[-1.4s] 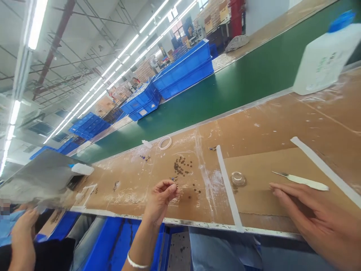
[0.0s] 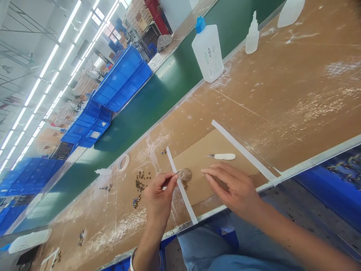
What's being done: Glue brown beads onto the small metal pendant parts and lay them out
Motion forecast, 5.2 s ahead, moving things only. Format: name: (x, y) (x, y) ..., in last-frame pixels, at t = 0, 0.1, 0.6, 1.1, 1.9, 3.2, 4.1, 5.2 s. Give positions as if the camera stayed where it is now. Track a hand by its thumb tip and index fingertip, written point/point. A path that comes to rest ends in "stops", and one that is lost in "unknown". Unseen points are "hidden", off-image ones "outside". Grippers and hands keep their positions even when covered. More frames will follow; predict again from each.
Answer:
small metal pendant: (178, 173) (176, 174) (150, 213) (150, 216) (153, 214) (156, 212) (157, 211) (166, 235)
thin glue pick: (204, 172) (204, 172) (203, 175) (201, 178) (202, 178) (202, 179) (203, 178) (169, 235)
left hand: (176, 176)/(177, 177) (175, 177)/(176, 178) (147, 213)/(146, 212) (146, 216)/(147, 216) (151, 216)/(151, 215) (152, 212)/(153, 214) (156, 210)/(155, 214) (161, 237)/(162, 236)
right hand: (210, 176)/(202, 173) (211, 176)/(203, 173) (209, 179)/(202, 175) (206, 181)/(202, 177) (206, 180)/(202, 176) (208, 180)/(203, 176) (208, 177)/(203, 175) (178, 235)/(170, 234)

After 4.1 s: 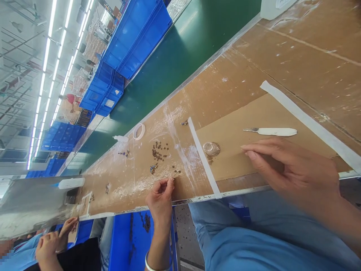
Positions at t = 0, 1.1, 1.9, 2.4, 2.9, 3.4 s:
small metal pendant: (174, 178) (191, 196) (208, 213) (216, 225) (209, 213) (208, 210)
thin glue pick: (244, 151) (196, 204) hidden hidden hidden hidden
left hand: (173, 178)/(171, 181) (183, 203)/(183, 202) (194, 232)/(197, 234) (195, 250)/(203, 248) (195, 224)/(198, 230) (195, 226)/(200, 234)
right hand: (251, 151)/(245, 148) (206, 206)/(197, 204) (208, 224)/(197, 226) (211, 229)/(198, 231) (206, 222)/(197, 222) (207, 225)/(198, 223)

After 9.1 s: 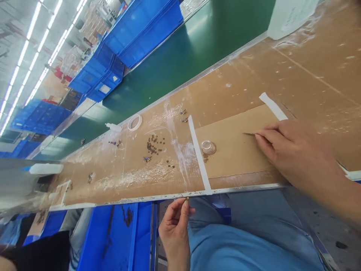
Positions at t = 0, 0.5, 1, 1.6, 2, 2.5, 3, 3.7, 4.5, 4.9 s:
small metal pendant: (187, 198) (187, 198) (187, 197) (187, 198) (189, 198) (189, 198) (185, 204) (194, 146) (231, 171) (241, 178)
white-handled scalpel: (261, 135) (226, 168) (194, 198) (200, 202) (203, 202) (202, 203) (223, 192) (268, 136) stops
left hand: (190, 200)/(184, 198) (188, 198)/(186, 199) (186, 198)/(187, 200) (185, 197)/(188, 201) (185, 198)/(188, 201) (185, 197)/(188, 201) (183, 203)/(185, 204) (194, 145)/(192, 147) (230, 168)/(222, 174) (238, 173)/(226, 180)

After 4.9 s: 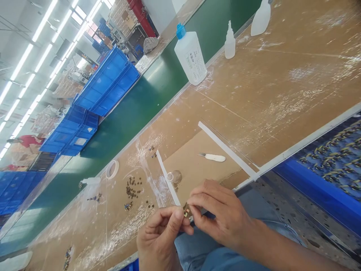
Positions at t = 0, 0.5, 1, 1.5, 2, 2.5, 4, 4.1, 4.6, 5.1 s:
small metal pendant: (187, 211) (164, 177) (168, 176) (144, 205) (152, 209) (153, 208) (166, 242) (168, 244) (172, 261) (172, 258)
thin glue pick: hidden (197, 167) (197, 168) (198, 171) (197, 173) (198, 172) (167, 237) hidden hidden hidden
left hand: (181, 208)/(182, 214) (164, 181)/(162, 180) (169, 179)/(166, 178) (142, 206)/(140, 206) (150, 209)/(151, 212) (152, 207)/(152, 212) (162, 246)/(163, 244) (165, 253)/(164, 249) outside outside/(164, 270)
right hand: (195, 203)/(192, 209) (205, 170)/(196, 167) (205, 170)/(197, 168) (205, 174)/(197, 171) (203, 175)/(197, 171) (204, 174)/(196, 170) (177, 235)/(169, 237) (173, 244)/(165, 246) (173, 260)/(163, 264) (173, 262)/(165, 266)

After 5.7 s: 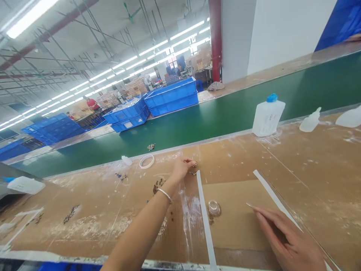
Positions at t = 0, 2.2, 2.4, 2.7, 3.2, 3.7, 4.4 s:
small metal pendant: (195, 165) (206, 163) stops
small metal pendant: hidden (117, 255) (117, 255) (107, 267) (140, 252) (201, 214) (216, 198)
thin glue pick: (252, 206) hidden hidden hidden hidden (247, 218) (249, 215)
left hand: (198, 163)/(197, 165) (143, 199)/(144, 203) (139, 203)/(141, 201) (112, 259)/(111, 252) (150, 245)/(149, 243) (198, 211)/(195, 211) (211, 198)/(206, 197)

